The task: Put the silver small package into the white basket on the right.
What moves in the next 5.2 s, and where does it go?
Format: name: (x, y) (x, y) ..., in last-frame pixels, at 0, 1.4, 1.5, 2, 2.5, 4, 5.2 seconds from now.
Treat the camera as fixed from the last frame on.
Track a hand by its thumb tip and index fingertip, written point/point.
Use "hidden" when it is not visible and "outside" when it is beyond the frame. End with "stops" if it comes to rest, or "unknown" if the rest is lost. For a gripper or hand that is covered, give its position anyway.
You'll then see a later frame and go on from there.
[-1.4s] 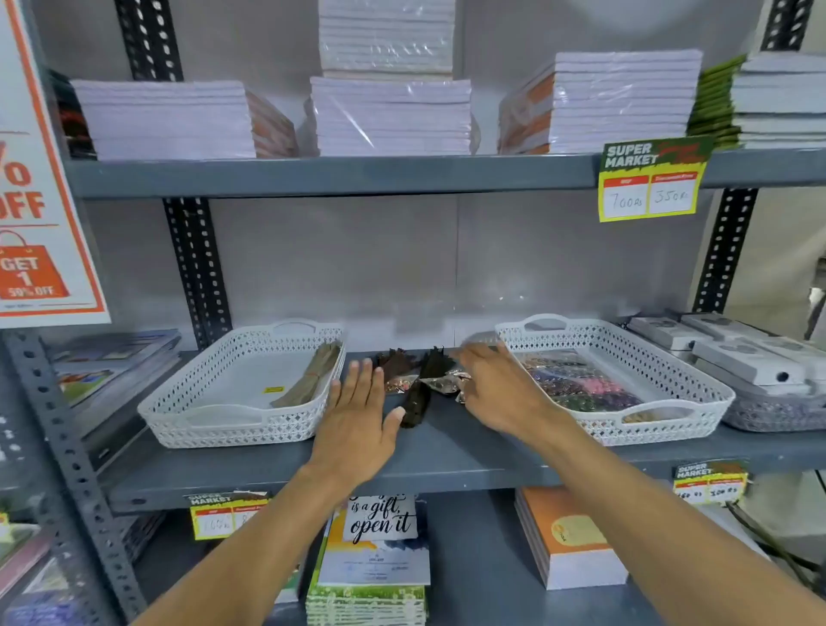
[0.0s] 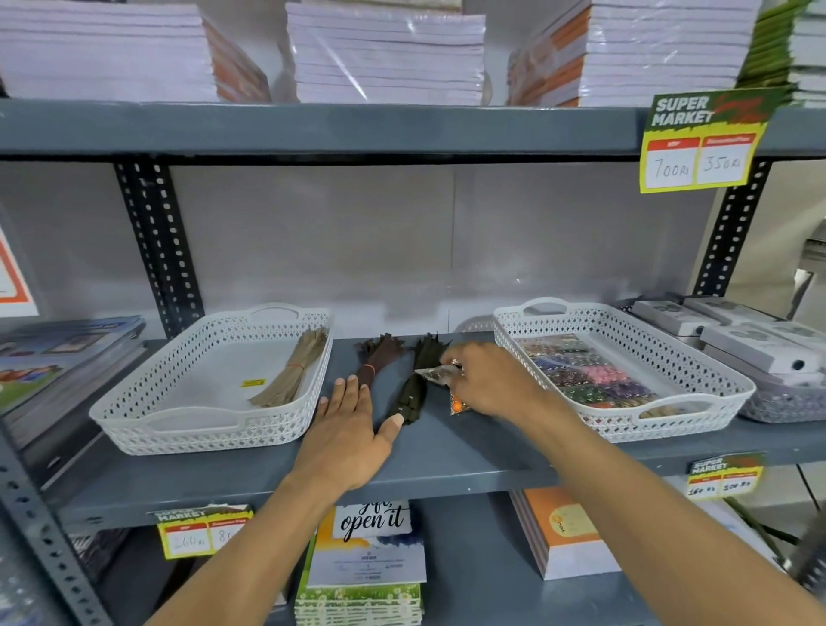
dark green bundle: (417, 378) (380, 355) (380, 379) stops
small orange and silver packet: (458, 403) (458, 403) (479, 404) (501, 366) hidden (665, 412) (665, 412)
left hand: (395, 413)/(361, 378) (423, 406)/(402, 358) (450, 413)/(425, 370) (458, 421)/(429, 388) stops
right hand: (453, 381)/(444, 364) (486, 377)/(466, 375) (492, 395)/(476, 396) (505, 374)/(490, 363) (666, 409)/(651, 407) (614, 400)/(610, 398) (611, 342)/(591, 343)

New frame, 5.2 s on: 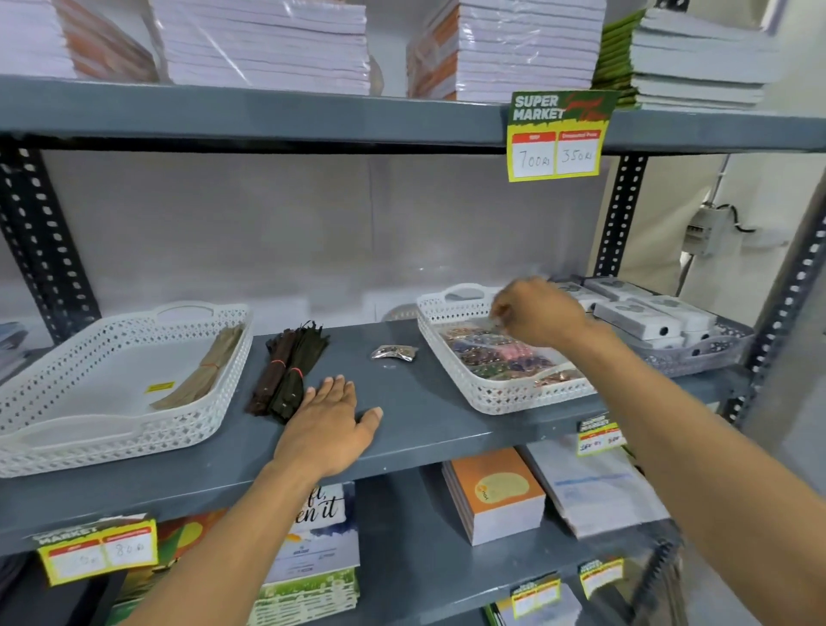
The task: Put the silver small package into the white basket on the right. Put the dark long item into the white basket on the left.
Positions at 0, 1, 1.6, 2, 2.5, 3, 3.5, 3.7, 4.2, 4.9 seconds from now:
dark brown bundle: (271, 370) (271, 370) (271, 370) (271, 370) (266, 354) (262, 337) (258, 322) (189, 312) (171, 374) (168, 375)
dark green bundle: (297, 370) (297, 370) (297, 370) (297, 370) (297, 370) (297, 370) (297, 370) (297, 370) (297, 370) (271, 347)
small silver packet: (395, 352) (377, 354) (465, 320) (502, 372) stops
left hand: (375, 405)/(349, 374) (375, 406)/(348, 374) (376, 406)/(349, 376) (375, 406)/(348, 377) (270, 370)/(291, 357) (278, 367)/(278, 363) (258, 293)/(244, 295) (195, 303)/(179, 309) (172, 357)/(160, 357) (278, 318)/(270, 328)
right hand: (512, 320)/(496, 323) (390, 357)/(396, 354) (479, 313)/(465, 311) (514, 354)/(494, 370) (336, 385)/(332, 369) (317, 388)/(325, 365) stops

